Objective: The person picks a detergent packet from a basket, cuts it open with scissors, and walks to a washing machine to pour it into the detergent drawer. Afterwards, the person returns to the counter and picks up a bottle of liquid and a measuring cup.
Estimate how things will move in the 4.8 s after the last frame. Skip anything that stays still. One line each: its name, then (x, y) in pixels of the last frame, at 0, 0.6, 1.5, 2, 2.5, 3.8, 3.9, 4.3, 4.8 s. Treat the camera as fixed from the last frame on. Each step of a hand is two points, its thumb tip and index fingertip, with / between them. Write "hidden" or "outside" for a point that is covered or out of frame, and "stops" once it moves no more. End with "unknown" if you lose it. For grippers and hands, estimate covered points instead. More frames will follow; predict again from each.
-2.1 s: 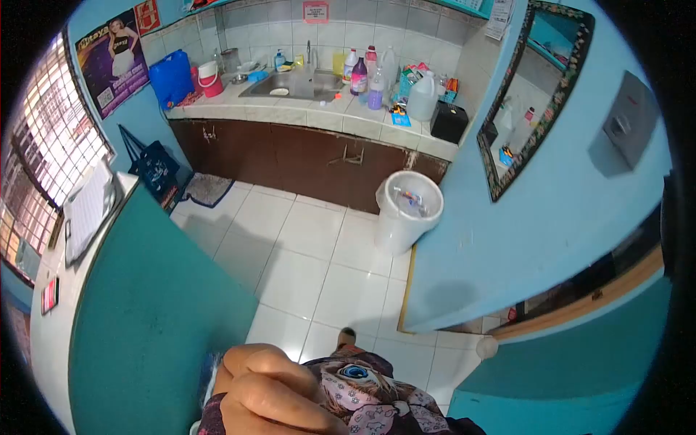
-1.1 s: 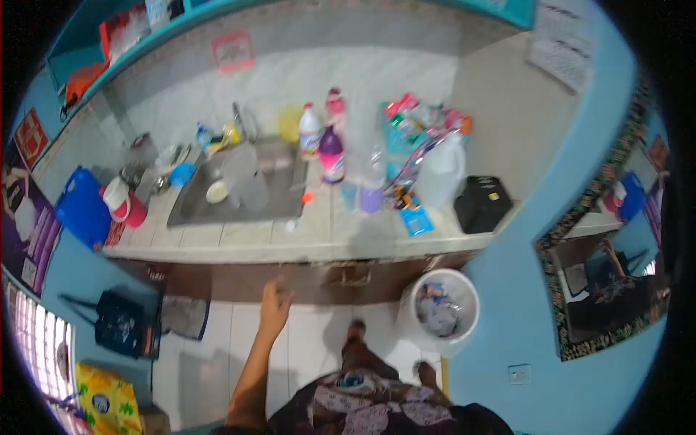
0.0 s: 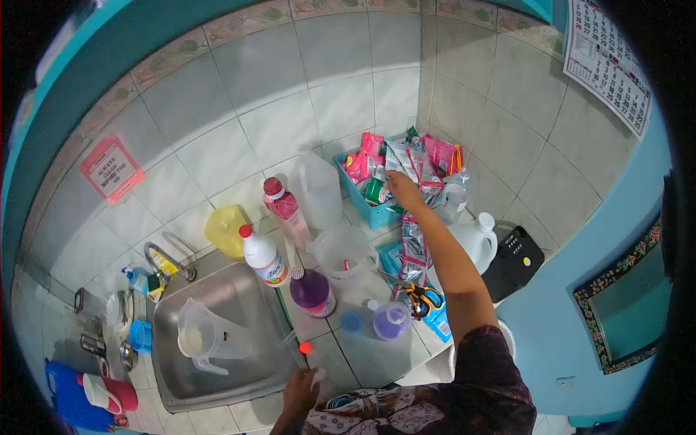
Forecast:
green detergent packet: (375, 191) (376, 138) (206, 319) (196, 315) (192, 320) (323, 379) (333, 378) stops
green detergent packet: (413, 137) (413, 137) (413, 137) (413, 137) (413, 137) (371, 356) (346, 373) stops
left hand: (318, 383)/(316, 370) (305, 366)/(306, 362) (204, 314)/(188, 305) (197, 321)/(182, 315) (200, 329)/(183, 323) (316, 374)/(312, 363) (327, 374)/(321, 362) (327, 366)/(314, 346) (301, 378)/(299, 365)
right hand: (386, 185)/(386, 173) (385, 126)/(386, 125) (379, 157)/(378, 152) (411, 148)/(421, 149) (411, 147)/(419, 150) (377, 394)/(393, 368) (362, 402)/(368, 381) (359, 393)/(364, 376) (362, 392)/(360, 379)

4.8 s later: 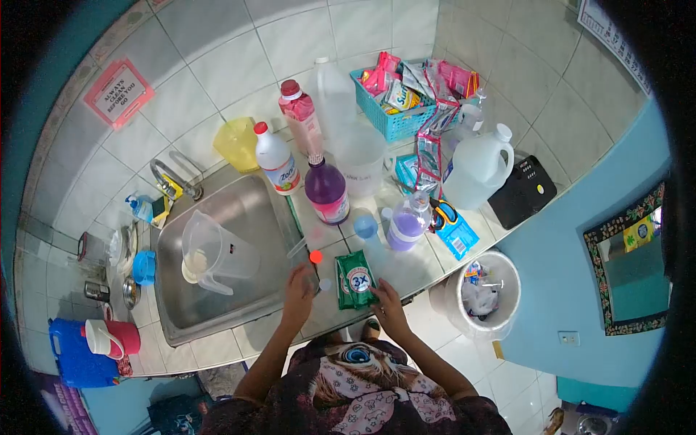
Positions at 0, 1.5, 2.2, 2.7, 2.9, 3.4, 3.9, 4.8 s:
left hand: (312, 287)/(310, 272) (249, 320)/(252, 312) (260, 332)/(269, 328) (281, 321)/(290, 318) (289, 310)/(297, 305) (299, 273)/(305, 271) (283, 270)/(288, 265) (316, 286)/(326, 281)
right hand: (375, 307)/(374, 289) (358, 299)/(372, 288) (374, 311)/(394, 300) (370, 319)/(392, 301) (374, 320)/(392, 300) (381, 321)/(389, 298) (383, 319)/(390, 299) (387, 325)/(394, 307)

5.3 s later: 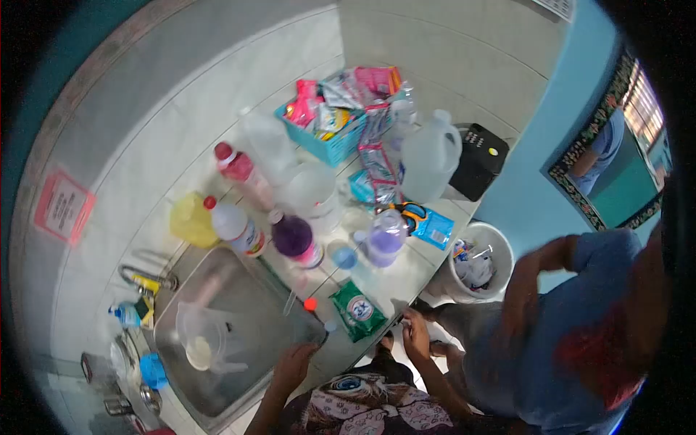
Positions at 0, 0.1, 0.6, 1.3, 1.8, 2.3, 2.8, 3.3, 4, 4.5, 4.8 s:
green detergent packet: hidden hidden (340, 316) (349, 316) (360, 327) (362, 331) (361, 332) (325, 372) (293, 371) stops
green detergent packet: (358, 310) (358, 310) (355, 307) (356, 310) (366, 323) (366, 326) (366, 328) (331, 371) (299, 370) stops
left hand: (305, 355)/(313, 347) (300, 355)/(306, 346) (328, 327)/(326, 316) (338, 316)/(326, 298) (349, 333)/(345, 324) (354, 331)/(351, 324) (361, 335)/(358, 324) (316, 370)/(319, 363) (291, 372)/(288, 367) stops
right hand: (407, 326)/(405, 313) (395, 325)/(394, 312) (357, 311)/(370, 294) (355, 314)/(363, 304) (364, 332)/(369, 314) (372, 331)/(375, 325) (374, 330)/(377, 328) (405, 307)/(402, 305) (282, 244)/(283, 240) (395, 207)/(396, 201) (424, 219)/(427, 210)

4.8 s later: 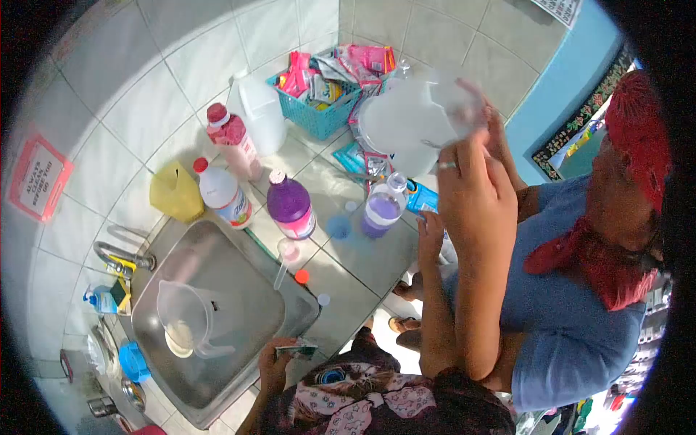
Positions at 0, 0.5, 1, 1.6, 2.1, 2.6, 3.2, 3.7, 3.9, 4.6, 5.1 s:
green detergent packet: (296, 349) (294, 347) (296, 348) (322, 367) (348, 383) (317, 387) (279, 378) (280, 375) (280, 375) (282, 374) (286, 375)
green detergent packet: (297, 348) (295, 345) (297, 347) (324, 366) (350, 382) (318, 386) (280, 375) (282, 373) stops
yellow and black scissors: (372, 178) (392, 177) (411, 175) (413, 368) (410, 400) (380, 418) (310, 414) (300, 407) (300, 407) (309, 404) (302, 403)
left hand: (291, 353)/(291, 345) (290, 348)/(286, 343) (292, 350)/(291, 344) (317, 365)/(319, 358) (339, 380)/(339, 373) (311, 381)/(312, 378) (275, 372)/(275, 371) (277, 370)/(278, 367) stops
right hand: (421, 188)/(424, 180) (402, 189)/(403, 181) (411, 189)/(417, 187) (395, 372)/(408, 362) (406, 403)/(412, 394) (374, 420)/(392, 396) (329, 412)/(347, 390) (326, 409)/(343, 387) (324, 409)/(342, 389) (337, 403)/(346, 387) (326, 403)/(342, 388)

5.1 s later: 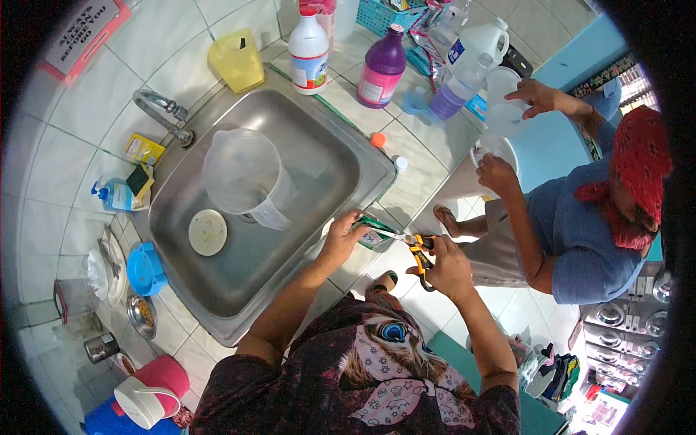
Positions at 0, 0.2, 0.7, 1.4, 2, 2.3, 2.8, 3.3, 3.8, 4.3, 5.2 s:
green detergent packet: (374, 234) (375, 235) (378, 241) (382, 244) (384, 244) (384, 243) (375, 243) (325, 262) (333, 257) stops
green detergent packet: (375, 232) (376, 233) (379, 239) (383, 242) (385, 242) (385, 241) (376, 242) (327, 260) (334, 256) stops
yellow and black scissors: (418, 247) (418, 248) (414, 250) (411, 249) (409, 246) (410, 245) (409, 237) (358, 237) (371, 234) stops
thin green packet strip: hidden hidden hidden hidden hidden hidden (403, 205) (403, 205) (401, 204) (383, 188) (383, 193)
left hand: (368, 227)/(368, 222) (368, 227)/(367, 222) (374, 234)/(373, 229) (378, 236)/(380, 233) (382, 235)/(380, 233) (384, 234)/(381, 231) (369, 239)/(371, 235) (322, 259)/(321, 255) (326, 257)/(327, 251) stops
right hand: (417, 268)/(436, 246) (429, 262)/(437, 253) (418, 268)/(434, 252) (407, 272)/(430, 250) (403, 270)/(428, 250) (404, 268)/(429, 249) (407, 260)/(426, 239) (381, 253)/(383, 242) (408, 217)/(416, 209) (389, 201)/(394, 197) (390, 201)/(394, 194)

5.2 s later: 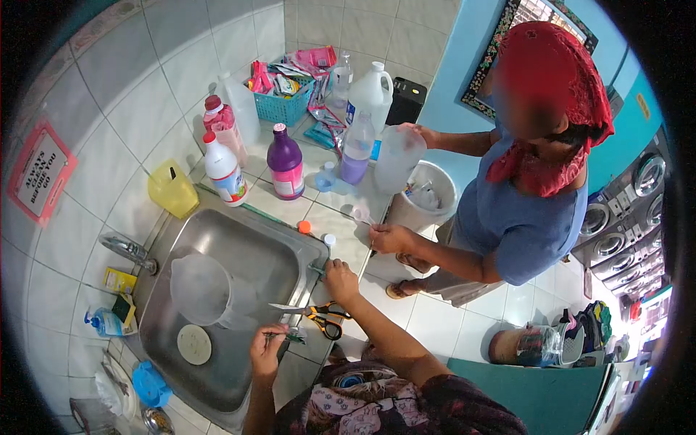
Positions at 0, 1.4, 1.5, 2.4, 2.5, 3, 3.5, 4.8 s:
green detergent packet: (287, 336) (295, 339) (295, 339) hidden hidden hidden hidden (409, 312)
green detergent packet: (288, 335) (296, 338) (296, 338) hidden hidden hidden hidden (411, 310)
thin green packet strip: (321, 271) (329, 279) (331, 280) (440, 325) (443, 328) (441, 332) hidden (394, 310)
thin green packet strip: (316, 269) (328, 276) (329, 277) (442, 324) (445, 328) (443, 331) hidden (393, 307)
left hand: (282, 336)/(280, 333) (290, 339)/(288, 335) (290, 338)/(288, 334) (393, 325)/(393, 319) (405, 330)/(405, 323) (395, 336)/(396, 329) (377, 342)/(378, 341) (404, 309)/(405, 308)
right hand: (329, 275)/(331, 269) (337, 287)/(340, 283) (339, 288)/(343, 285) (441, 336)/(441, 334) (444, 340)/(443, 339) (442, 344)/(442, 341) unknown

